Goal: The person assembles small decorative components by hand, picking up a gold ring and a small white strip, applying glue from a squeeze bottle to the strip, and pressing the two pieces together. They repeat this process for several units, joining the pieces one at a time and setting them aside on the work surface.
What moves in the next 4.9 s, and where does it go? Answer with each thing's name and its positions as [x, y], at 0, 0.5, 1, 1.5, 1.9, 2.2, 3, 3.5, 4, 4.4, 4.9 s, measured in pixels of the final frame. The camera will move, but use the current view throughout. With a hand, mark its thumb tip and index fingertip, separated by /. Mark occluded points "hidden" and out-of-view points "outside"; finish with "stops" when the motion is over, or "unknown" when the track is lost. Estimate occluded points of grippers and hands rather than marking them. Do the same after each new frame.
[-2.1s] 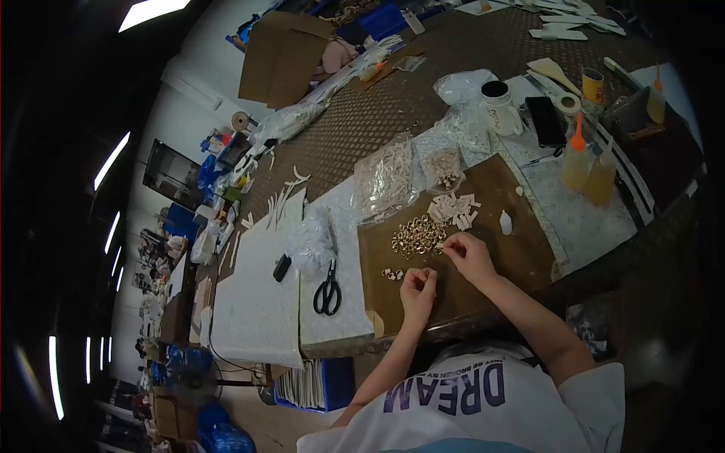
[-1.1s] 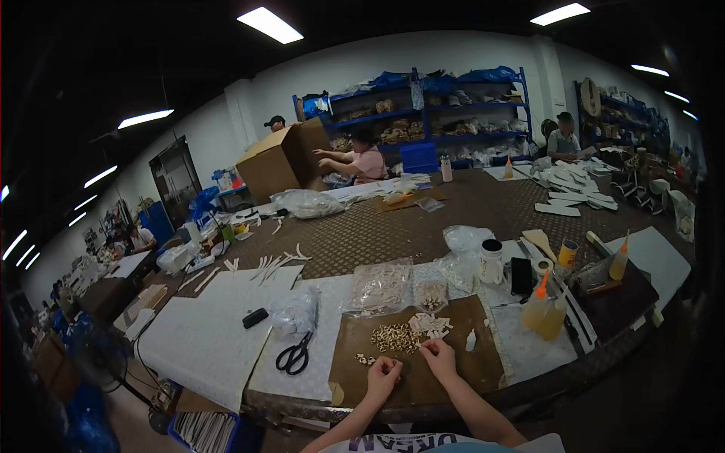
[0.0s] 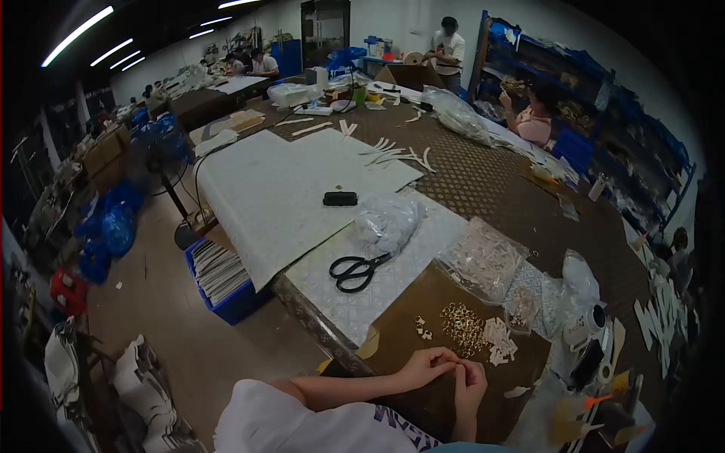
gold ring with white tab: hidden hidden hidden [467, 362] [431, 329] hidden hidden hidden hidden hidden hidden
small white strip: hidden hidden hidden hidden [469, 357] [471, 344] [475, 329] [479, 329] [464, 339] [460, 351] [460, 362]
gold ring: hidden hidden hidden hidden hidden hidden hidden [474, 318] [463, 337] [459, 348] [463, 358]
left hand: [452, 365]/[454, 360] [452, 360]/[455, 356] [457, 366]/[459, 362] [465, 361]/[468, 358] [424, 325]/[426, 321] [432, 336]/[437, 327] [452, 327]/[455, 322] [470, 322]/[470, 320] [457, 333]/[464, 331] [455, 348]/[461, 345] [456, 358]/[461, 355]
right hand: [460, 367]/[460, 365] [456, 367]/[457, 367] [463, 367]/[464, 368] [466, 367]/[468, 369] [472, 361]/[472, 355] [473, 348]/[474, 344] [479, 334]/[478, 333] [483, 335]/[481, 333] [469, 345]/[468, 342] [462, 354]/[465, 351] [462, 366]/[463, 366]

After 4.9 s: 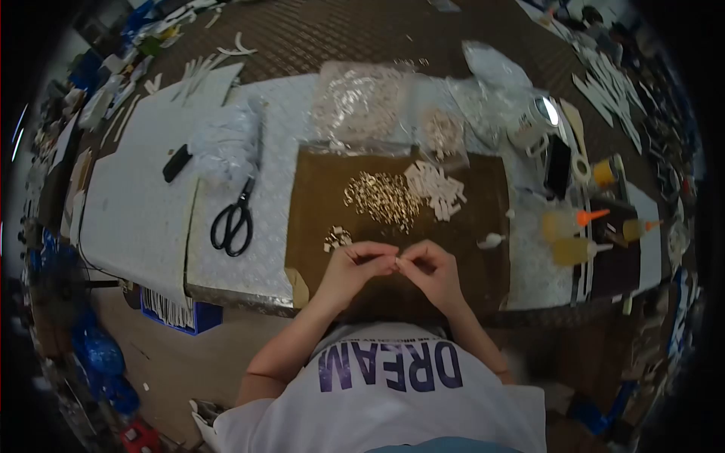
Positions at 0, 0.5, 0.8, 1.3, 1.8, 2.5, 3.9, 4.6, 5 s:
small white glue bottle: [492, 240] [492, 240] [492, 239] [445, 267] [437, 266] [438, 264] [429, 271] [482, 239] [488, 236]
small white strip: [398, 260] [411, 257] [413, 255] [408, 253] [405, 257] [400, 257] stops
left hand: [389, 262]/[393, 252] [404, 255]/[404, 247] [408, 253]/[407, 247] [400, 254]/[401, 246] [399, 257]/[400, 249] [391, 257]/[394, 250] stops
right hand: [403, 264]/[404, 262] [487, 258]/[503, 251] [482, 244]/[493, 229] [441, 274]/[448, 253] [436, 275]/[440, 254] [438, 271]/[439, 252] [425, 278]/[428, 259] [472, 246]/[481, 227] [480, 238]/[489, 227]

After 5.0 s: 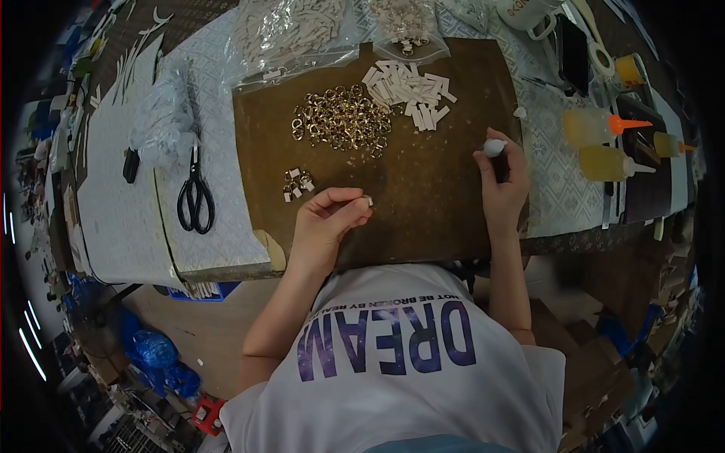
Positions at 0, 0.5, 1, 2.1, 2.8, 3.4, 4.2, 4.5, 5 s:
small white strip: [368, 200] [358, 203] [349, 213] [341, 220] [333, 209] [333, 192] [301, 181] hidden hidden
gold ring: [366, 197] hidden hidden hidden hidden [326, 189] [300, 177] hidden hidden
small white strip: hidden hidden [415, 116] [377, 151] [374, 148] [350, 168] [355, 149] [403, 120] [388, 125]
gold ring: hidden hidden hidden hidden hidden hidden hidden [355, 154] [366, 136]
left hand: [360, 203]/[358, 192] [352, 202]/[333, 197] [345, 214]/[322, 216] [339, 223]/[316, 233] [335, 212]/[309, 233] [329, 191]/[318, 202] [293, 183]/[291, 177] [344, 163]/[344, 152] [358, 140]/[355, 137]
right hand: [481, 152]/[492, 136] [461, 179]/[473, 172] [418, 123]/[429, 116] [371, 156]/[380, 148] [378, 151]/[378, 146] [366, 177]/[361, 171] [369, 156]/[358, 146] [408, 127]/[404, 115] [402, 131]/[395, 123]

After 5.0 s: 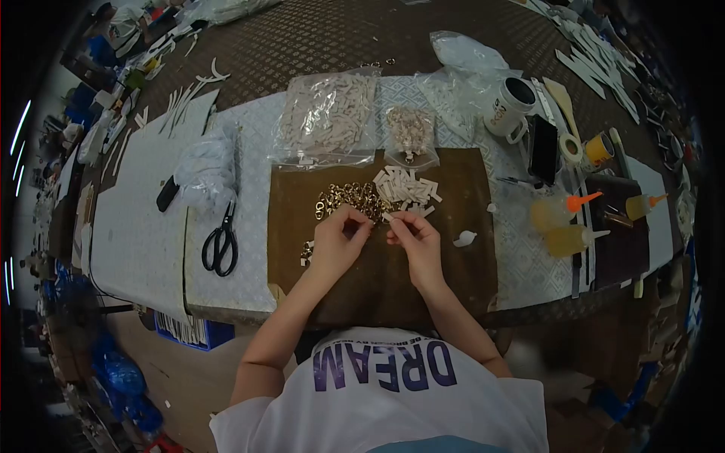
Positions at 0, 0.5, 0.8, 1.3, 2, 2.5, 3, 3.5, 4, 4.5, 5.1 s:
small white glue bottle: [466, 238] [466, 238] [466, 238] [466, 238] [466, 238] [463, 237] [407, 281] [401, 283] [402, 284] [433, 257] [477, 239]
small white strip: [387, 216] [362, 242] [360, 250] [355, 254] [354, 260] [374, 266] [371, 269] [370, 273] [370, 279] [372, 274] [376, 275]
gold ring: [372, 222] [358, 240] [359, 249] [357, 252] [353, 257] [372, 263] [371, 266] [369, 270] stops
left hand: [366, 225]/[363, 222] [347, 243]/[354, 232] [349, 251]/[357, 241] [349, 257]/[351, 248] [348, 263]/[349, 254] [364, 266]/[366, 257] [361, 271]/[363, 262] [363, 277]/[364, 268] [362, 281]/[365, 273] [361, 275]/[364, 268] [368, 275]/[370, 269]
right hand: [397, 221]/[393, 215] [372, 243]/[368, 238] [370, 249]/[367, 243] [362, 257]/[361, 252] [377, 255]/[378, 251] [458, 246]/[470, 226] [403, 292]/[409, 268] [397, 293]/[400, 270] [400, 292]/[400, 271] [434, 266]/[431, 246] [470, 243]/[477, 231]

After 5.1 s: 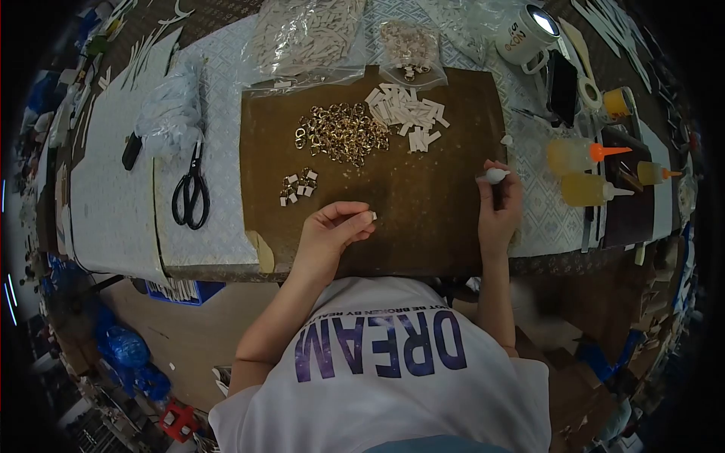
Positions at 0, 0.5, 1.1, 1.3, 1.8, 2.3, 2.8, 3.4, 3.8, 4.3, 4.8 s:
small white strip: [373, 215] [372, 219] [340, 208] [338, 207] [339, 203] [341, 202] [337, 205] hidden hidden hidden hidden
small white strip: hidden [414, 143] [414, 142] [411, 141] [396, 133] [400, 130] [400, 130] [396, 139] [380, 149] [359, 174] [342, 209]
gold ring: hidden hidden hidden hidden [300, 141] [300, 141] [300, 141] [300, 133] [304, 140] [315, 159] [345, 205]
left hand: [364, 215]/[365, 207] [366, 218]/[360, 215] [338, 210]/[313, 225] [335, 210]/[311, 225] [335, 204]/[308, 221] [336, 204]/[309, 220] [332, 207]/[307, 224] [297, 144]/[292, 140] [299, 146]/[297, 140] [304, 163]/[309, 152] [328, 206]/[339, 192]
right hand: [485, 179]/[495, 165] [480, 180]/[500, 163] [421, 149]/[428, 143] [420, 142]/[428, 141] [404, 143]/[408, 137] [405, 143]/[406, 137] [405, 144]/[405, 136] [409, 143]/[407, 137] [393, 153]/[391, 147] [376, 177]/[372, 168] [360, 209]/[355, 201]

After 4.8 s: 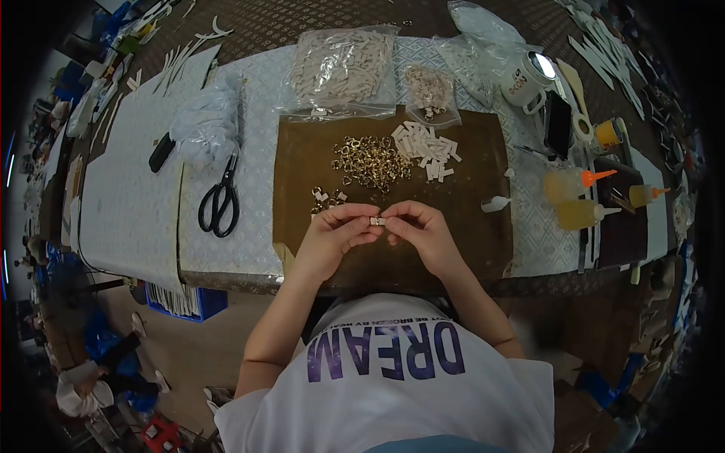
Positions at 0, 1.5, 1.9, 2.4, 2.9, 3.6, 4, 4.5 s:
small white glue bottle: [496, 204] [494, 204] [437, 234] [430, 233] [431, 235] [480, 202] [499, 199] [498, 204]
small white strip: [377, 221] [401, 225] [394, 221] [395, 223] [397, 227] [391, 230] [389, 229] [380, 221]
gold ring: [376, 221] [398, 222] [392, 219] [393, 221] [395, 225] [388, 227] hidden hidden
left hand: [364, 219]/[373, 209] [392, 224]/[393, 215] [385, 222]/[385, 212] [385, 225]/[387, 215] [388, 228]/[389, 221] [384, 230]/[383, 222] [383, 228]/[378, 222] [378, 220]/[361, 218]
right hand: [390, 223]/[386, 217] [482, 209]/[490, 190] [430, 246]/[439, 222] [423, 243]/[433, 219] [427, 243]/[433, 221] [485, 211]/[477, 195] [492, 204]/[502, 191] [498, 207]/[519, 200]

